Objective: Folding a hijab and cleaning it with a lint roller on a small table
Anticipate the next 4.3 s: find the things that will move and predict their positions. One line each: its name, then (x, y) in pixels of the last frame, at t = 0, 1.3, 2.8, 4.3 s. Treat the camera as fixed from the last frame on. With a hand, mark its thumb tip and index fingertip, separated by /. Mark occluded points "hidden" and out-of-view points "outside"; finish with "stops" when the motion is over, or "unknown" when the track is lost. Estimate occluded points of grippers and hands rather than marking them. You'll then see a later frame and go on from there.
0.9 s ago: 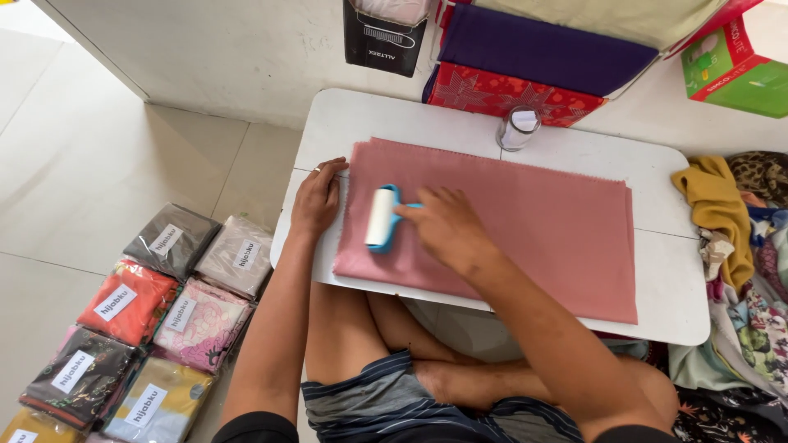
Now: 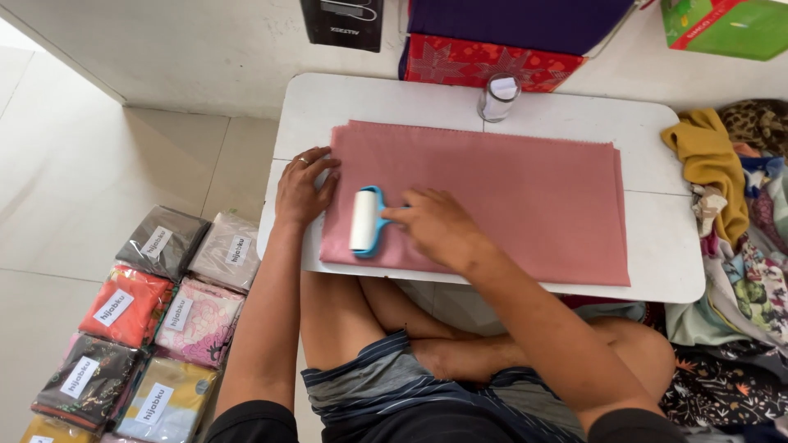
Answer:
blue lint roller with white roll: (368, 221) (646, 252) (628, 211) (506, 245)
left hand: (335, 176)/(338, 165) (394, 226)/(378, 186) (395, 252)/(378, 206) (369, 240)/(358, 211)
right hand: (401, 227)/(382, 216) (679, 297)/(673, 265) (640, 248)/(645, 219) (554, 258)/(533, 238)

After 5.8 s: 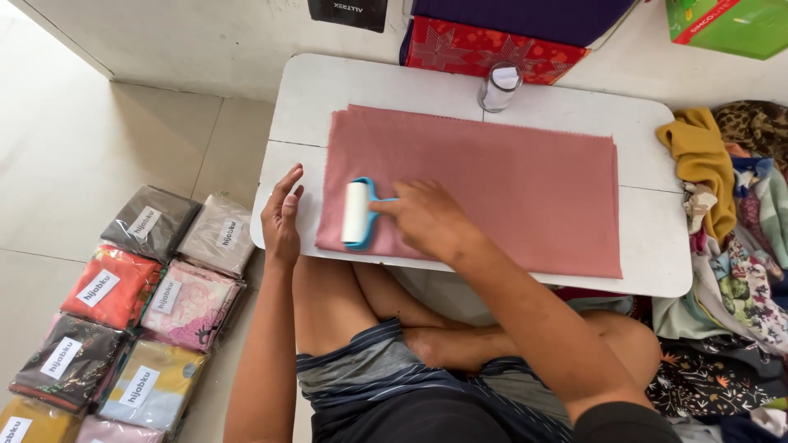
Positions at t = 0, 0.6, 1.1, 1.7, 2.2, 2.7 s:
blue lint roller with white roll: (361, 213) (512, 185) (351, 158) (421, 143) (365, 133) (586, 163)
left hand: (292, 195)/(302, 168) (333, 207)/(328, 181) (327, 205)/(325, 182) (345, 211)/(343, 200) (345, 207)/(344, 195) (351, 210)/(349, 194)
right hand: (398, 217)/(373, 210) (554, 191)/(531, 179) (385, 159)/(364, 153) (454, 142)/(436, 139) (399, 134)/(381, 128) (631, 172)/(613, 160)

